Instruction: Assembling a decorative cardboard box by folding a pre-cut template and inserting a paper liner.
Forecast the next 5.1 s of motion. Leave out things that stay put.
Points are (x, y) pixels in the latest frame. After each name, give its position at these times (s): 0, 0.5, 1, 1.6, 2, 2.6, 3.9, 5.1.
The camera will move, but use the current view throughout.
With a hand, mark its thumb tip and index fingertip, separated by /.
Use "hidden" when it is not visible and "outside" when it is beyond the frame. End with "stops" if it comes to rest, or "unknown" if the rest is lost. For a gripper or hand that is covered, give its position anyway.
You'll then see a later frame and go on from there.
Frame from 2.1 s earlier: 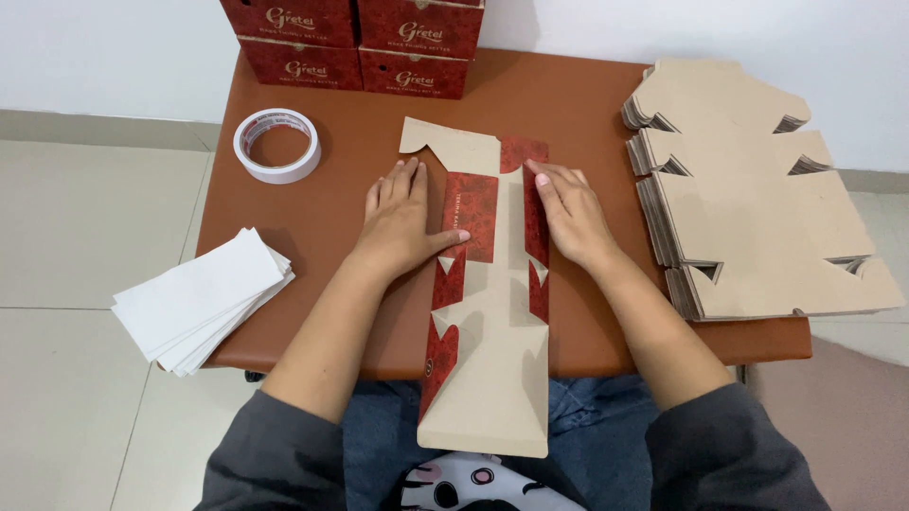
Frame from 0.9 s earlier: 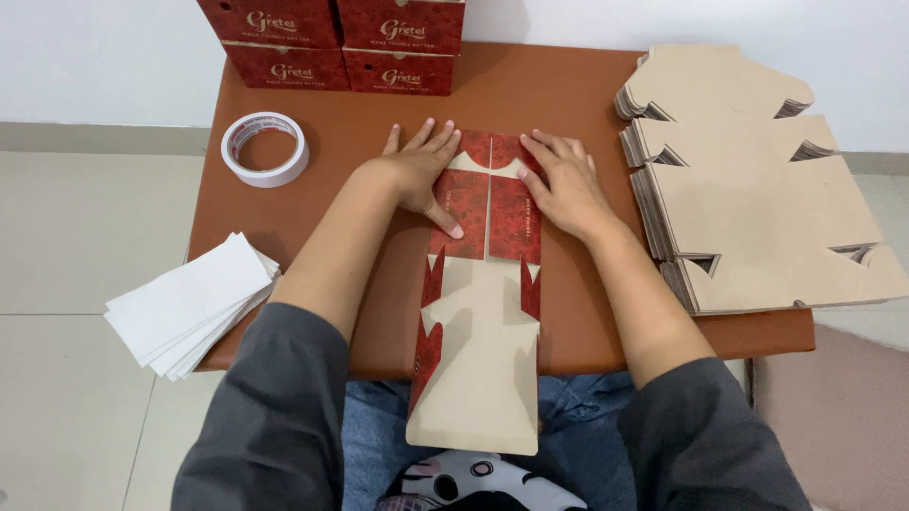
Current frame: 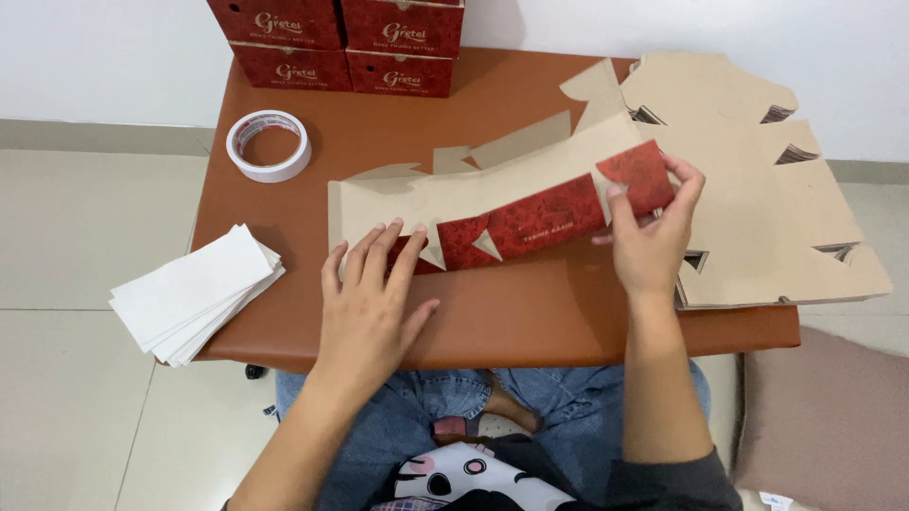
red and tan decorative cardboard box: (490, 199) (483, 216) (470, 223) (455, 216) (455, 217) (504, 232) (489, 229) (493, 221)
left hand: (432, 304)/(425, 231) (522, 276)/(524, 237) (505, 275)/(511, 269) (502, 276)/(510, 275) (503, 274)/(508, 279) (434, 298)/(463, 276) (471, 316)/(463, 313) (486, 302)/(481, 289)
right hand: (618, 187)/(670, 157) (620, 290)/(616, 282) (598, 295)/(598, 289) (575, 290)/(560, 283) (565, 310)/(554, 300) (568, 309)/(543, 275) (507, 289)/(501, 279) (555, 300)/(535, 296)

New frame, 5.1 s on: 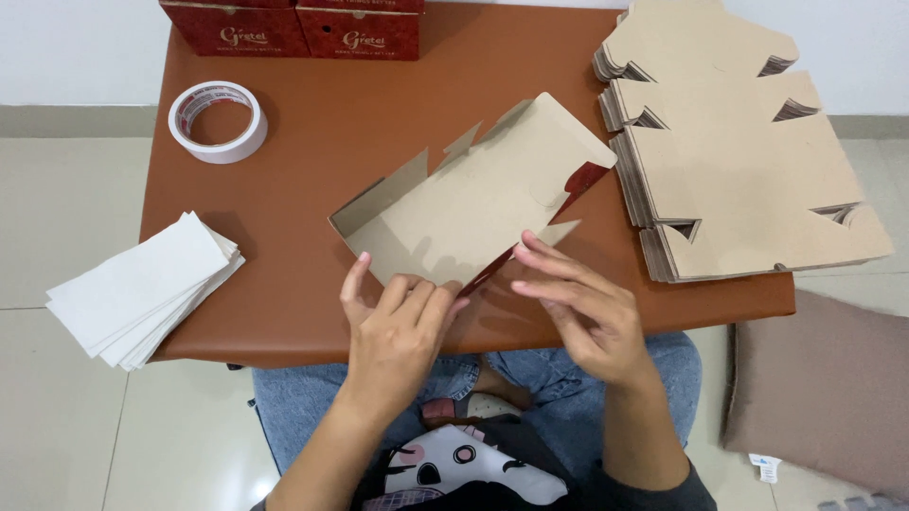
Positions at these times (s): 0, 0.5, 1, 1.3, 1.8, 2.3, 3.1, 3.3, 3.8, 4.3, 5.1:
red and tan decorative cardboard box: (466, 206) (457, 198) (471, 191) (461, 195) (463, 187) (452, 188) (444, 193) (448, 183) (447, 199) (438, 190) (439, 187)
left hand: (462, 295)/(455, 281) (441, 280)/(421, 292) (441, 282)/(423, 290) (442, 284)/(424, 292) (443, 285)/(423, 294) (444, 324)/(443, 291) (404, 255)/(433, 236) (401, 241)/(427, 246) (350, 227)/(359, 228) (407, 258)/(405, 250) (436, 263)/(448, 264)
right hand: (536, 289)/(514, 287) (551, 239)/(553, 209) (505, 249)/(505, 243) (512, 240)/(512, 235) (494, 259)/(478, 262) (479, 304)/(472, 277) (519, 290)/(499, 264) (461, 303)/(457, 286) (486, 296)/(482, 293) (483, 288)/(474, 285) (480, 288)/(474, 286)

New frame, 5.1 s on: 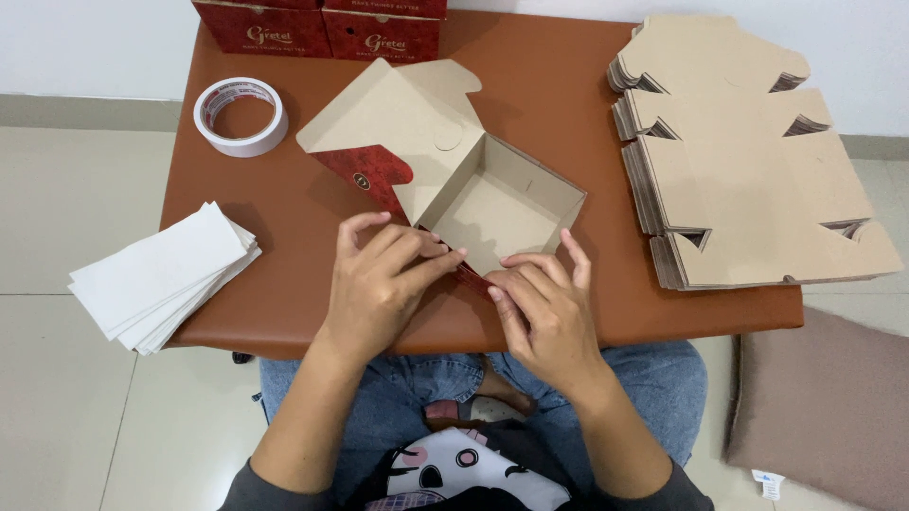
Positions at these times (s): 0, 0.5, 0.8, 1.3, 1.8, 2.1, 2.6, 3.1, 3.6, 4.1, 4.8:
red and tan decorative cardboard box: (454, 185) (463, 182) (470, 183) (476, 181) (483, 169) (484, 169) (486, 177) stops
white paper liner: (158, 270) (158, 270) (158, 270) (158, 270) (158, 270) (158, 270) (158, 270) (182, 244) (164, 234) (447, 192) (493, 244)
left hand: (450, 258)/(461, 259) (454, 262)/(481, 252) (403, 245)/(449, 228) (387, 181)/(407, 150) (432, 76)/(411, 67) (418, 89)/(406, 84) (322, 196)/(313, 157) (124, 268)/(95, 254) (105, 251)/(92, 251) (388, 176)/(385, 147) (434, 211)/(454, 187)
right hand: (492, 283)/(486, 282) (470, 301)/(467, 272) (557, 266)/(561, 216) (604, 211)/(594, 172) (591, 84)/(560, 77) (567, 108)/(561, 86) (523, 163)/(543, 101) (249, 201)/(254, 183) (243, 190)/(244, 186) (523, 183)/(527, 176) (532, 222)/(523, 216)

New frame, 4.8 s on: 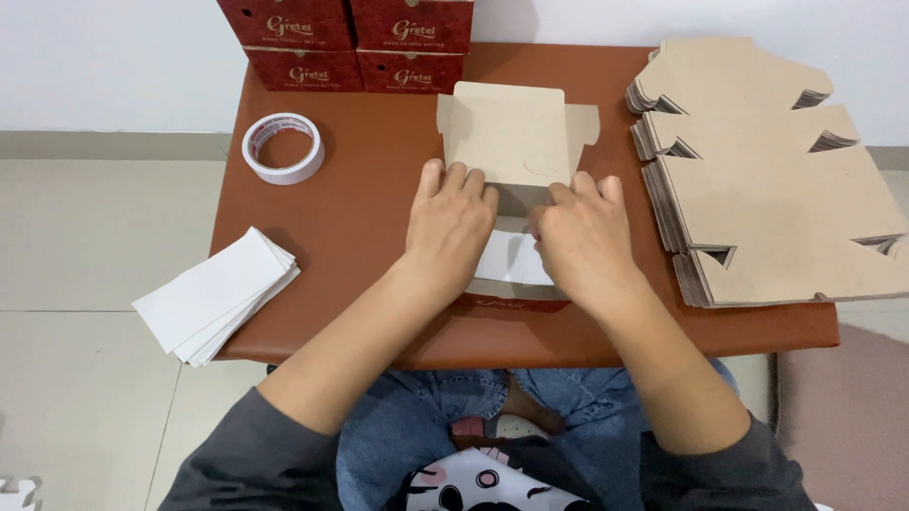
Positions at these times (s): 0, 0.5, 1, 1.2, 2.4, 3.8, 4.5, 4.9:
red and tan decorative cardboard box: (511, 199) (511, 199) (511, 199) (505, 191) (513, 246) stops
left hand: (455, 227)/(474, 204) (462, 247)/(455, 233) (407, 84)/(415, 93) (444, 74)/(445, 91) (457, 267)/(461, 192) (443, 272)/(469, 189) (434, 269)/(469, 192) (478, 294)/(484, 238)
right hand: (550, 237)/(542, 231) (551, 256)/(556, 244) (644, 93)/(617, 106) (613, 90)/(601, 99) (562, 264)/(595, 198) (578, 269)/(585, 221) (563, 295)/(576, 225) (575, 287)/(562, 244)

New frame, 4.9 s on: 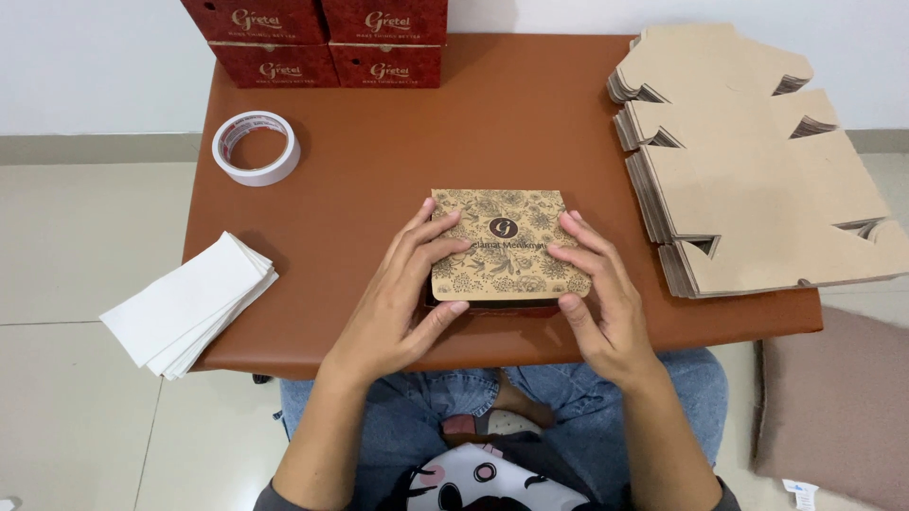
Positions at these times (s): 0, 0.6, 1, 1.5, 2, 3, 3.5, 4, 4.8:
red and tan decorative cardboard box: (504, 247) (494, 250) (492, 250) (488, 251) (488, 251) (479, 202) outside outside outside
left hand: (465, 301)/(469, 244) (451, 307)/(469, 277) (453, 309)/(461, 270) (448, 306)/(459, 270) (452, 316)/(459, 273) (421, 261)/(410, 206) (260, 35)/outside outside (257, 67)/outside
right hand: (563, 290)/(548, 246) (545, 298)/(532, 274) (542, 316)/(536, 282) (537, 326)/(539, 286) (541, 322)/(541, 303) (519, 279)/(522, 234) (398, 22)/outside outside (423, 191)/(412, 134)

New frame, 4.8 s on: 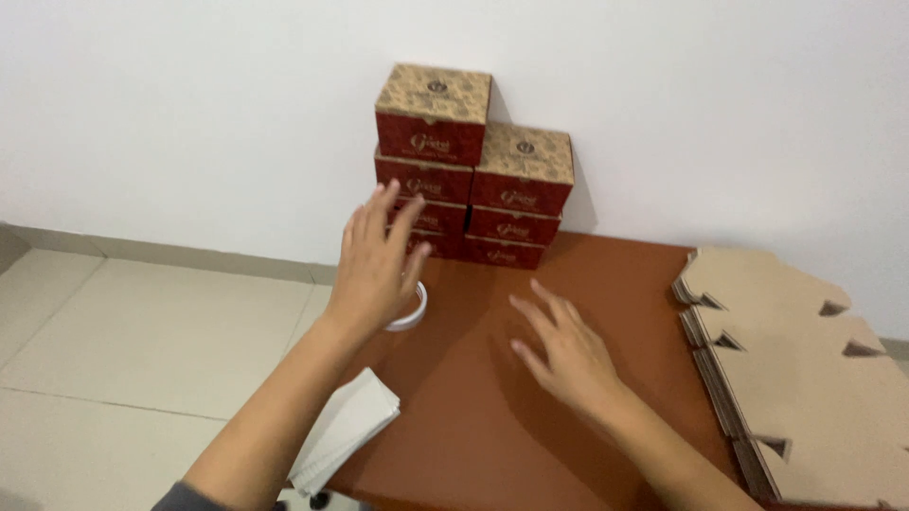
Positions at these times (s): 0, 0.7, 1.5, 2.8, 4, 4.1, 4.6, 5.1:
flat pre-cut cardboard template: (810, 376) (810, 376) (810, 376) (815, 363) (703, 413) (683, 417) (613, 399) (596, 391)
flat pre-cut cardboard template: hidden hidden hidden hidden (829, 456) (807, 456) (725, 420) (760, 407)
left hand: (423, 247)/(416, 199) (537, 474)/(521, 417) (539, 464)/(529, 404) (536, 470)/(526, 409) (567, 487)/(563, 418) (577, 506)/(596, 448) (544, 510)/(582, 485) (493, 494)/(543, 469)
right hand: (519, 347)/(516, 299) (596, 478)/(602, 426) (609, 474)/(613, 424) (836, 479)/(843, 467) (600, 490)/(616, 497) (585, 495)/(601, 497) (762, 458)/(771, 455) (808, 419)/(800, 401)

